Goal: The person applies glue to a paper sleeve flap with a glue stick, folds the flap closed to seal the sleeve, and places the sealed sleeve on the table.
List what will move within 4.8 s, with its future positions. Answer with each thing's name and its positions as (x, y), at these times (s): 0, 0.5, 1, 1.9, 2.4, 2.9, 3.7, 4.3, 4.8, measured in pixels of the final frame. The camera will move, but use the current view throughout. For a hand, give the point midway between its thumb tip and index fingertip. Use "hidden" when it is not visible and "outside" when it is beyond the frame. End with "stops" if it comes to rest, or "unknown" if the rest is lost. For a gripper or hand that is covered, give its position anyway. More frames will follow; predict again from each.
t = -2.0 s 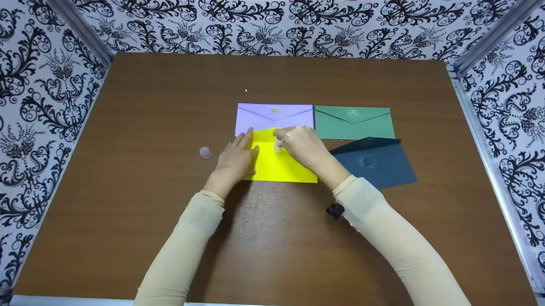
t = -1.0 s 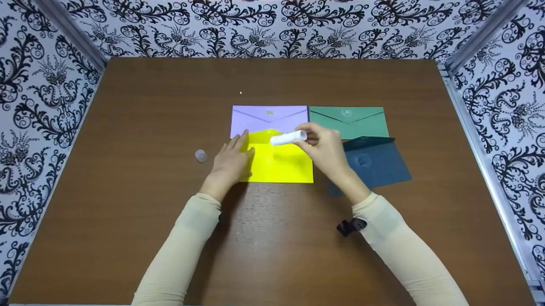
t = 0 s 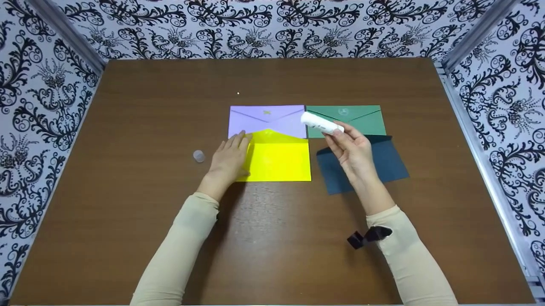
white glue stick: (323, 124) (332, 124) (334, 127) (336, 128) (338, 127) (338, 129) stops
left hand: (251, 157) (255, 151) (263, 141) (266, 146) (266, 154) (265, 159) (265, 166) stops
right hand: (337, 129) (345, 133) (348, 135) (350, 136) stops

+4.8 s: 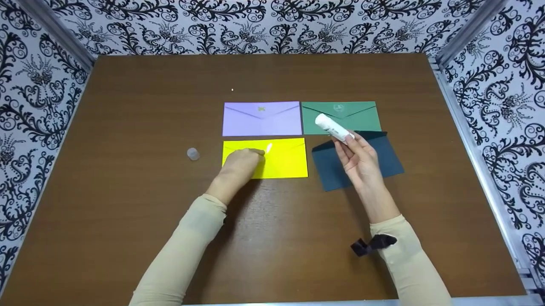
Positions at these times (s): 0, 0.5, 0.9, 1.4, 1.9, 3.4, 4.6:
white glue stick: (335, 128) (334, 129) (339, 130) (348, 127) (357, 130) (364, 130) (368, 138)
dark blue envelope: (381, 157) (381, 157) (381, 157) (381, 157) (354, 162) (351, 159) (351, 159)
left hand: (258, 164) (258, 162) (256, 155) (292, 167) (324, 182) (319, 179) unknown
right hand: (348, 136) (347, 138) (354, 138) (362, 135) (371, 137) (378, 139) (382, 139)

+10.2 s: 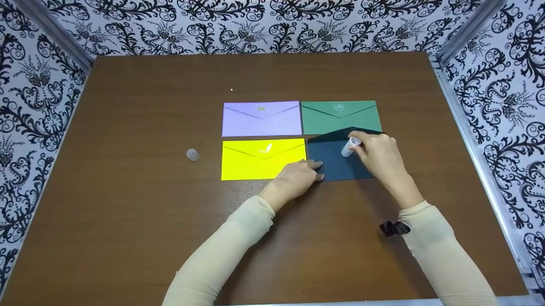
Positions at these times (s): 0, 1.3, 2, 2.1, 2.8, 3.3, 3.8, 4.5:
white glue stick: (350, 147) (358, 143) (356, 149) (355, 149) (355, 145) (363, 143) (362, 148) (366, 140)
right hand: (351, 143) (361, 142) (357, 148) (356, 148) (356, 141) (366, 140) (365, 146) (376, 141)

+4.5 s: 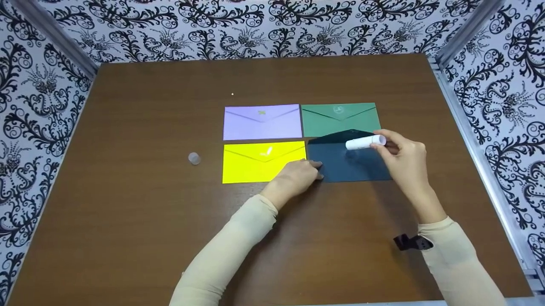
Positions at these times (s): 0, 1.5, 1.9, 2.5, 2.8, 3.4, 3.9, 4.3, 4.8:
white glue stick: (365, 142) (391, 134) (391, 135) (390, 136) (390, 136) (385, 138) (387, 138) (386, 138) (382, 140)
left hand: (318, 181) (357, 159) (358, 162) (357, 170) (357, 173) (359, 175) (359, 172) (355, 170) unknown
right hand: (375, 142) (406, 135) (405, 135) unknown

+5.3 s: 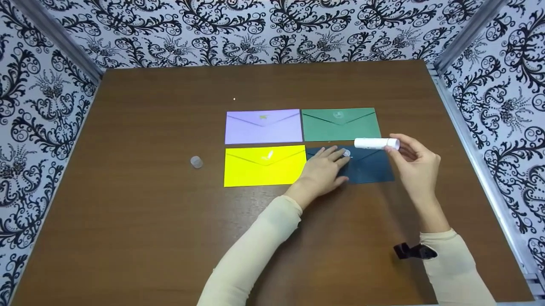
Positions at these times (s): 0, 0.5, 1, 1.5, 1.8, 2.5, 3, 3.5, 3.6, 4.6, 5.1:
white glue stick: (376, 144) (366, 142) (349, 140) (329, 138) (319, 136) (300, 139) (296, 143) (293, 146) (292, 147) (289, 151) (289, 152)
left hand: (350, 170) (347, 167) (341, 162) (325, 150) (312, 142) (291, 139) (289, 143) (287, 143) (287, 144) (283, 149) (282, 152)
right hand: (391, 144) (380, 143) (363, 142) (343, 141) (334, 140) (316, 143) (311, 148) (306, 155) (305, 157) (302, 162) (302, 163)

